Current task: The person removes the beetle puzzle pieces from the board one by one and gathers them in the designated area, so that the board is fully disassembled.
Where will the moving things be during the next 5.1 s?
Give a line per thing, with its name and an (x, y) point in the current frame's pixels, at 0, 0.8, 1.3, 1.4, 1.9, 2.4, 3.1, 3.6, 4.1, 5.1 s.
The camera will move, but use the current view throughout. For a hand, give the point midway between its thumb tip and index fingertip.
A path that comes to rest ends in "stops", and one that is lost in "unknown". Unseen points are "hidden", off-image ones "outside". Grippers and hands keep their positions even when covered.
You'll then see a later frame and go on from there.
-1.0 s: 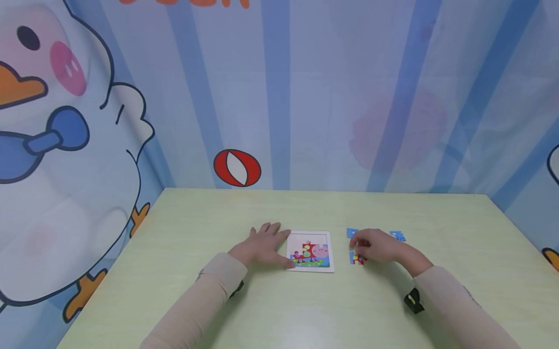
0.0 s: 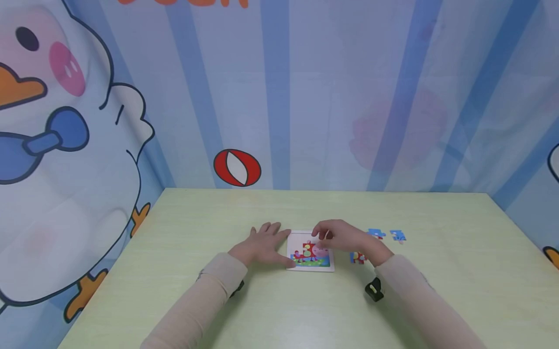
right hand: (311, 236) (303, 243) stops

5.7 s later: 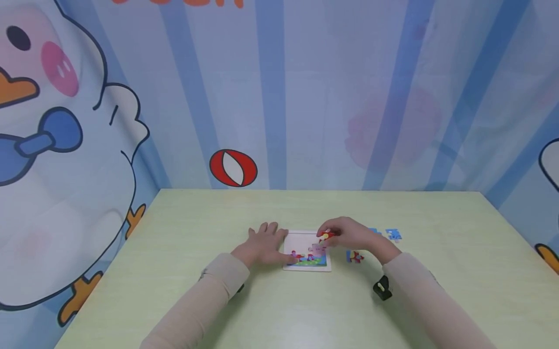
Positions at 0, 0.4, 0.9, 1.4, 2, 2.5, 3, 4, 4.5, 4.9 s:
red and yellow puzzle piece: (325, 237) (348, 238) (371, 247) (378, 251) (379, 252) stops
right hand: (318, 235) (339, 237) (361, 244) (366, 250) (367, 249) (367, 250) (366, 249) (324, 237) (312, 242) (311, 245)

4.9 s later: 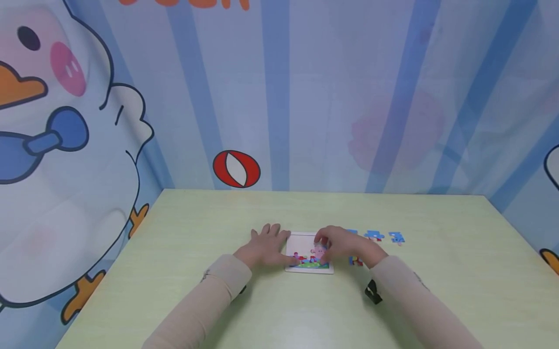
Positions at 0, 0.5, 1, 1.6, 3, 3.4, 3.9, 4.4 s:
pink puzzle piece: (320, 251) (320, 251) (320, 250) (320, 249) (400, 254) (405, 258) stops
right hand: (314, 247) (314, 248) (314, 247) (313, 245) (387, 247) (390, 252) stops

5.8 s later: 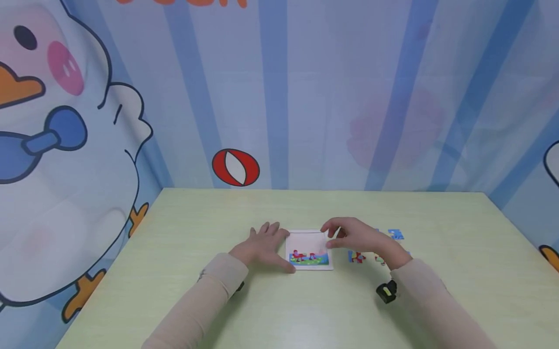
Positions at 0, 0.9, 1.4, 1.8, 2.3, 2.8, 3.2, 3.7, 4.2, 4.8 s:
blue and magenta corner puzzle piece: (296, 257) (296, 256) (296, 256) (295, 257) (295, 257) (297, 256) (303, 254) (326, 250) (349, 272) (360, 283)
right hand: (321, 234) (294, 251) (295, 252) (295, 252) (294, 252) (294, 247) (300, 244) (322, 244) (342, 259) (352, 270)

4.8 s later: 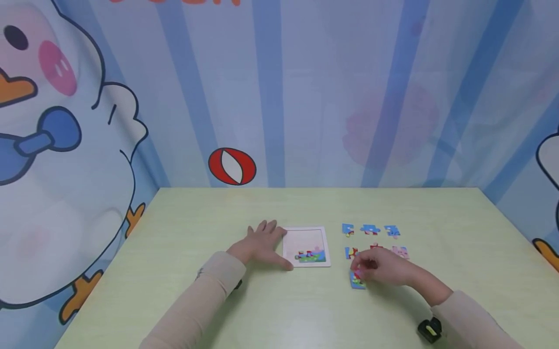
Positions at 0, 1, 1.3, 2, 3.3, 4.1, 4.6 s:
green and blue edge puzzle piece: (306, 257) (306, 257) (306, 257) (306, 257) (304, 257) (306, 257) (319, 256)
right hand: (348, 266) (349, 266) (342, 259) (313, 244) (304, 252) (302, 247) (315, 244)

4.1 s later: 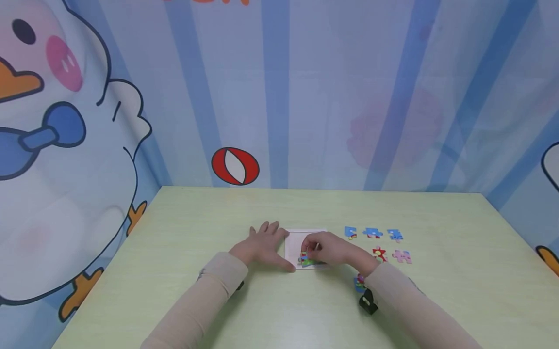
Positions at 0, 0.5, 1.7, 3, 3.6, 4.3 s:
green and blue edge puzzle piece: (308, 259) (321, 259) (385, 284) stops
right hand: (304, 249) (317, 247) (375, 270) (373, 266) (338, 245) (315, 245)

